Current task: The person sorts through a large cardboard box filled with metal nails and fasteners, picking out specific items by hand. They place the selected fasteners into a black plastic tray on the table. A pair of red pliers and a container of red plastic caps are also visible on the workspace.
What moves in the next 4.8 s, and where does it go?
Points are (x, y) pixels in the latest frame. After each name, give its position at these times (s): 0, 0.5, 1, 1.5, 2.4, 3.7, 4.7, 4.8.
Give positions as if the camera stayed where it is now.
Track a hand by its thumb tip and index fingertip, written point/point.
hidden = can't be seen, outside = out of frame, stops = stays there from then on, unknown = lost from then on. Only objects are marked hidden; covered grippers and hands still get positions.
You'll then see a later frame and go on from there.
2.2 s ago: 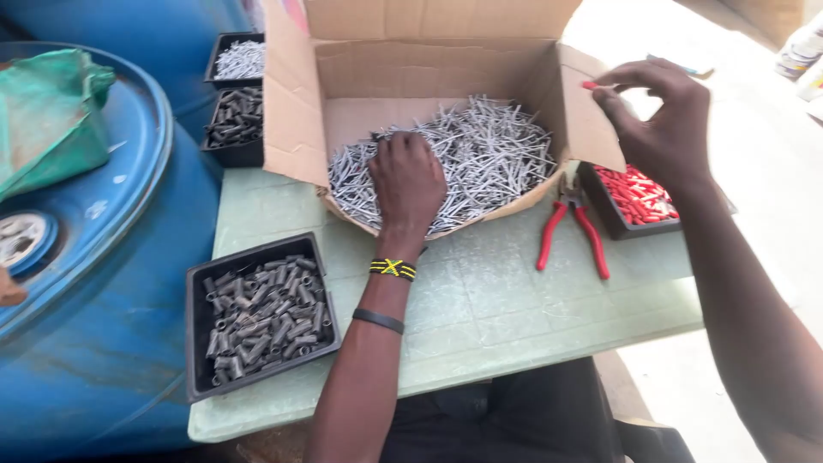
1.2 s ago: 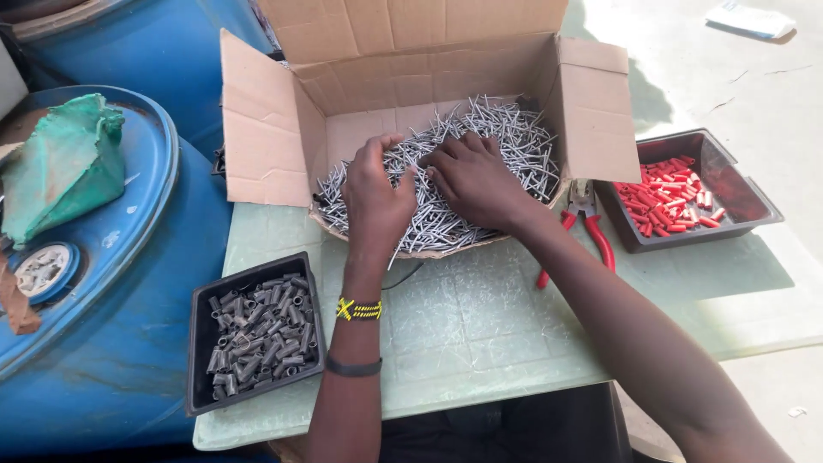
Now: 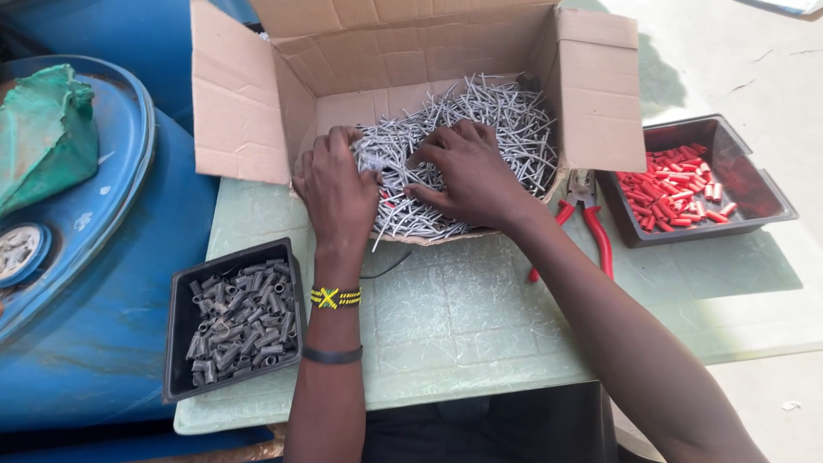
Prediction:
left hand: (374, 177)/(357, 140) (372, 178)/(374, 155) (356, 196)/(372, 128) (356, 202)/(369, 194) (357, 189)/(363, 188) (370, 151)/(356, 155) (244, 242)/(244, 225) (231, 264)/(231, 233)
right hand: (407, 190)/(411, 166) (406, 185)/(415, 181) (413, 182)/(397, 159) (393, 202)/(409, 190) (398, 198)/(418, 181) stops

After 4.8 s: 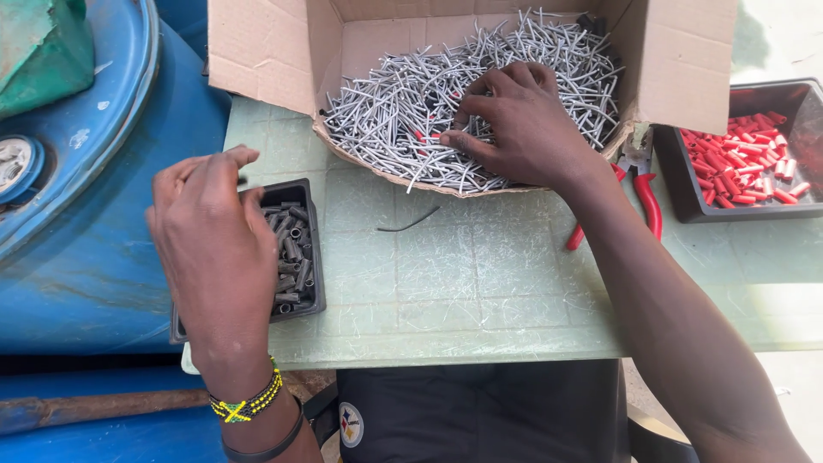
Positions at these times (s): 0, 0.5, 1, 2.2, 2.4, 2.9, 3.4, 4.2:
left hand: (250, 198)/(253, 163) (418, 84)/(433, 70) (371, 93)/(385, 64) (359, 89)/(374, 69) (398, 103)/(420, 64) (437, 102)/(432, 108) (439, 110)/(443, 109) (335, 77)/(353, 70)
right hand: (440, 143)/(456, 132) (450, 122)/(464, 118) (421, 135)/(430, 122) (401, 88)/(411, 87) (430, 65)/(435, 63) (508, 51)/(511, 55) outside (407, 134)/(413, 135)

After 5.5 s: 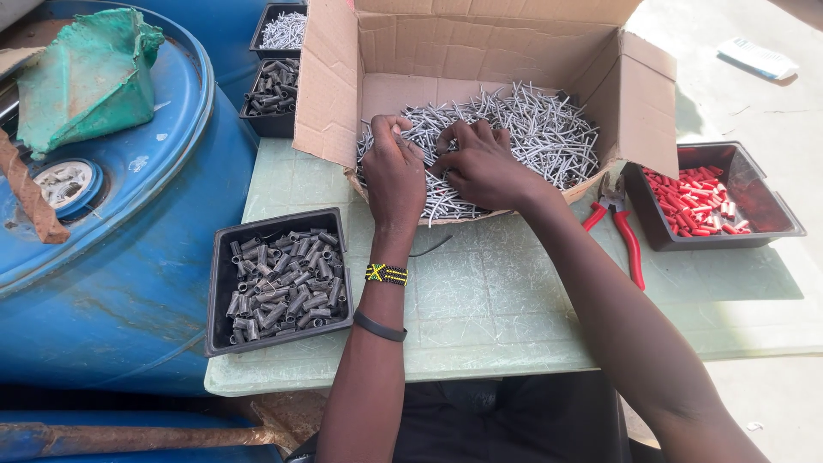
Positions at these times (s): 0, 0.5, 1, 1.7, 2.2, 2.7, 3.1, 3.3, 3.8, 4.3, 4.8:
short dark grey tube: hidden hidden hidden hidden hidden hidden (467, 122) (461, 115) (475, 118) (367, 103) hidden
left hand: (388, 130)/(404, 126) (396, 136)/(410, 131) (397, 138)/(411, 135) (448, 140)/(439, 153) (408, 133)/(416, 136) (430, 150)/(423, 163) (435, 167)/(433, 169) (431, 171)/(428, 172) (423, 187)/(433, 174) (410, 178)/(423, 181) (419, 175)/(422, 158)
right hand: (454, 179)/(441, 181) (448, 184)/(440, 188) (429, 167)/(442, 182) (477, 85)/(467, 143) (525, 73)/(498, 129) (468, 114)/(464, 141) (481, 106)/(463, 130) (477, 107)/(456, 110) (456, 127)/(474, 102) (373, 105)/(369, 87) (438, 142)/(429, 147)

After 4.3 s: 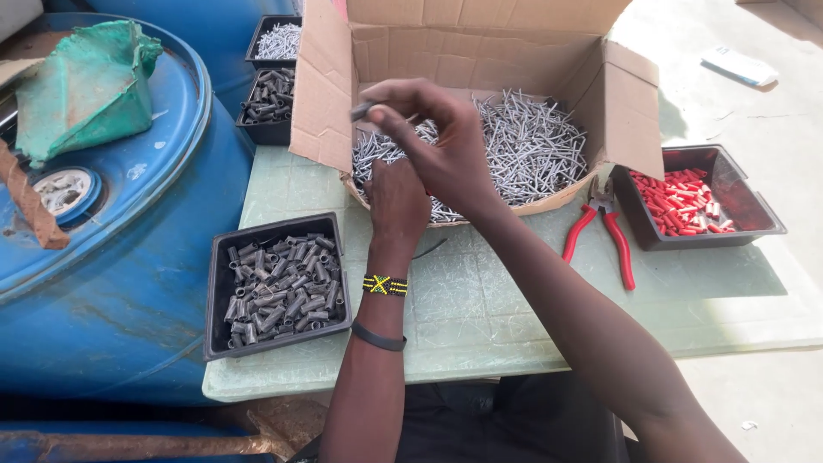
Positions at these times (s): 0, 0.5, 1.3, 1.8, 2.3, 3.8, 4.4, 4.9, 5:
small red plastic cap: hidden hidden (423, 180) (423, 180) hidden (453, 159) (664, 82) hidden hidden
left hand: (405, 184)/(418, 187) (413, 182)/(416, 165) (407, 181)/(412, 167) (411, 184)/(415, 167) (414, 179)/(413, 164) (412, 182)/(421, 183) (423, 187)/(424, 164) (412, 183)/(427, 183) (408, 183)/(421, 172)
right hand: (369, 114)/(365, 97) (431, 149)/(423, 154) (458, 170)/(461, 180) (445, 156)/(446, 152) (428, 166)/(422, 157) (449, 174)/(441, 177) (676, 89)/(673, 78) (735, 117)/(703, 117) (679, 109)/(648, 116)

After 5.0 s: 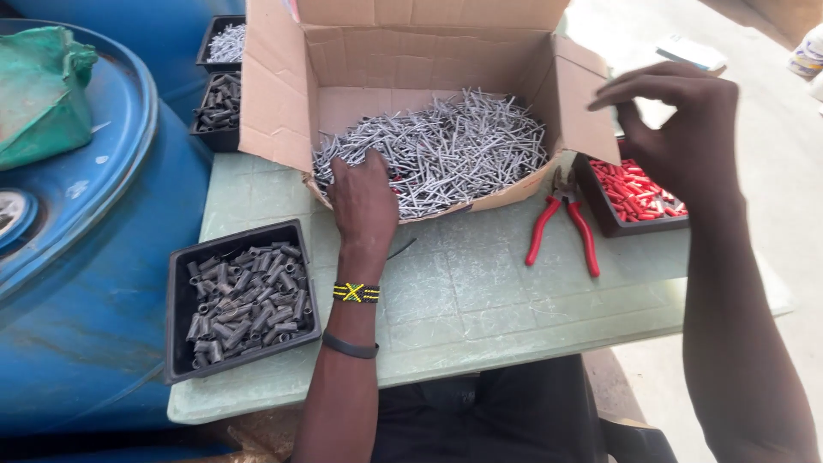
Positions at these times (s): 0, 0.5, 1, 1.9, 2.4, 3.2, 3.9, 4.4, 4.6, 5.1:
small red plastic cap: hidden hidden hidden hidden hidden hidden (418, 169) (429, 147) (519, 146) hidden
left hand: (369, 184)/(382, 172) (374, 188)/(366, 162) (371, 184)/(369, 168) (363, 164)/(371, 164) (374, 149)/(379, 150) (378, 166)/(370, 150) (382, 180)/(382, 179) (392, 188)/(394, 185) (392, 189)/(397, 176) (383, 177)/(403, 181)
right hand: (621, 99)/(592, 108) (400, 171)/(400, 171) (387, 173)/(402, 170) (698, 150)/(709, 132) (417, 147)/(412, 149) (414, 178)/(414, 177) (419, 172)/(410, 163) (434, 155)/(427, 140) (526, 149)/(515, 128) (641, 172)/(616, 154)

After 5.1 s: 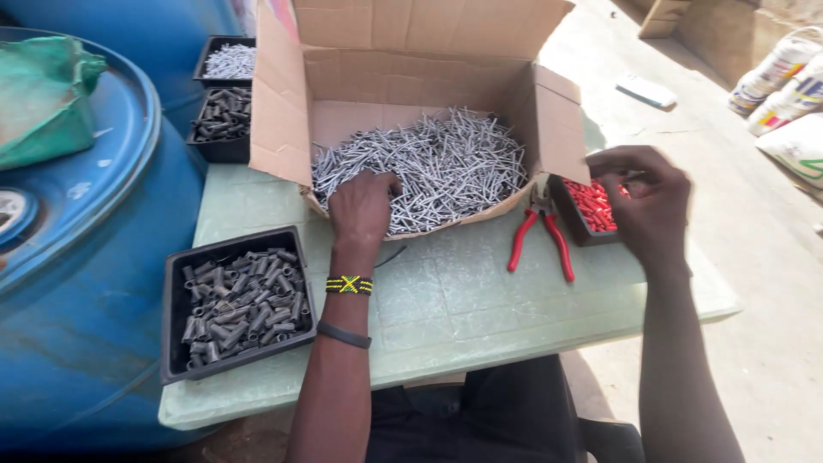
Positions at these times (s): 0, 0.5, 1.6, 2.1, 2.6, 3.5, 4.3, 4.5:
left hand: (380, 185)/(398, 190) (383, 189)/(398, 192) (384, 182)/(380, 187) (384, 183)/(378, 186) (384, 190)/(386, 199) (381, 202)/(394, 201) stops
right hand: (612, 179)/(591, 163) (426, 189)/(418, 199) (422, 180)/(412, 180) (422, 195)/(409, 199) (410, 193)/(409, 196) (414, 187)/(407, 189) (411, 198)/(403, 195) (417, 196)/(405, 198)

